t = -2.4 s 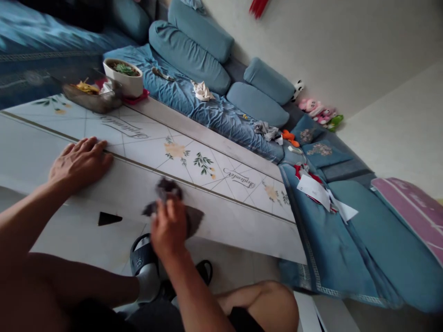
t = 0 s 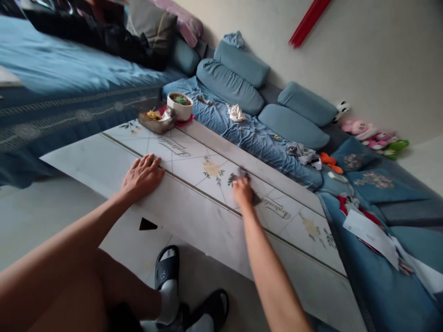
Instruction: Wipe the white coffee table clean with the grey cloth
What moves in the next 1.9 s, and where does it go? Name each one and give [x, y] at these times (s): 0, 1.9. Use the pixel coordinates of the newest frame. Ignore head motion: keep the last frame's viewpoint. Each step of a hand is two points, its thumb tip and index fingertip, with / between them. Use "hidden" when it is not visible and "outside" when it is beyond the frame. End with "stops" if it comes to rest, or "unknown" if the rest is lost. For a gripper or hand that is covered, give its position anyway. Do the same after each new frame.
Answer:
grey cloth: [244, 183] [254, 159]
right hand: [236, 179]/[236, 179] [241, 150]/[243, 155]

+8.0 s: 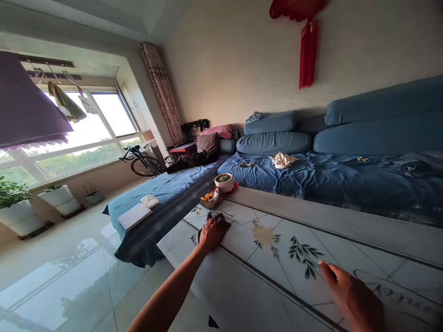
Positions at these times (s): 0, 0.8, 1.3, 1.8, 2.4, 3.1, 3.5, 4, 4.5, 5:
grey cloth: [215, 223] [258, 215] [265, 197] [318, 263] [273, 247] [284, 239] [272, 262] [274, 223] [263, 254] [276, 222]
left hand: [217, 225]/[220, 219] [258, 217]/[260, 209] [281, 195]/[278, 194] [339, 288]/[344, 269] [274, 252]/[281, 240] [286, 247]/[292, 235] [274, 272]/[281, 254] [278, 225]/[282, 219] [266, 261]/[274, 245] [281, 226]/[284, 220]
right hand: [320, 261]/[326, 286] [321, 267]/[327, 288] [320, 267]/[322, 286] [367, 256]/[363, 285] [337, 253]/[334, 281] [331, 254]/[331, 282] [327, 257]/[328, 285] [321, 255]/[327, 285] [314, 256]/[319, 284] [318, 257]/[322, 286]

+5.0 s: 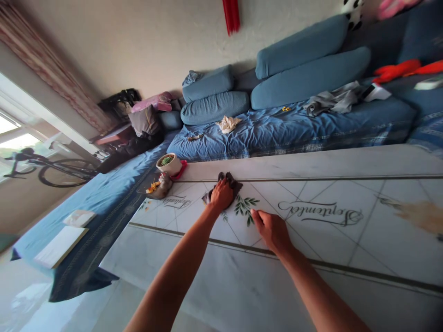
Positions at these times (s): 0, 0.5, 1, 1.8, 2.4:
grey cloth: [225, 187] [216, 222] [228, 177] [195, 195] [185, 264]
left hand: [229, 189]/[231, 182] [218, 227]/[223, 213] [232, 179]/[232, 173] [202, 195]/[205, 192] [184, 278]/[194, 255]
right hand: [252, 208]/[259, 226] [249, 210]/[256, 226] [251, 207]/[258, 226] [249, 209]/[255, 224] [273, 203]/[275, 220]

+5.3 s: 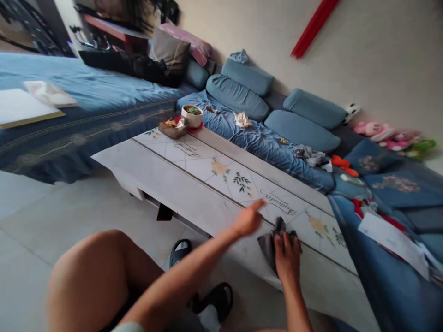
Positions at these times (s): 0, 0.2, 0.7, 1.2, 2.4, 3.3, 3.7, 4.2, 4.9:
grey cloth: [278, 242] [236, 211] [265, 240] [208, 207] [207, 211] [222, 196] [320, 268] [224, 208] [305, 210]
left hand: [256, 215]/[262, 202] [206, 174]/[205, 167] stops
right hand: [278, 238]/[280, 228] [223, 215]/[235, 208] [259, 253]/[262, 240] [199, 225]/[201, 212] [208, 224]/[208, 219] [218, 208]/[222, 196] [308, 271]/[311, 251] [216, 222]/[220, 209] [285, 197]/[280, 193]

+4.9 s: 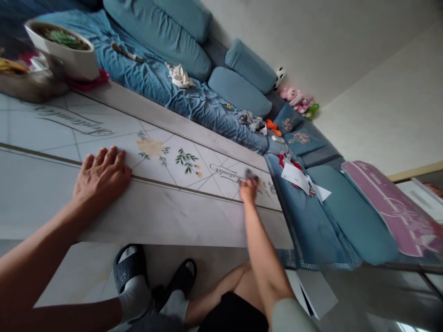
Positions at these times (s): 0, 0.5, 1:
grey cloth: [249, 179] [228, 170] [220, 146]
right hand: [232, 170]/[228, 166] [224, 176]/[218, 174] [189, 144]/[184, 140]

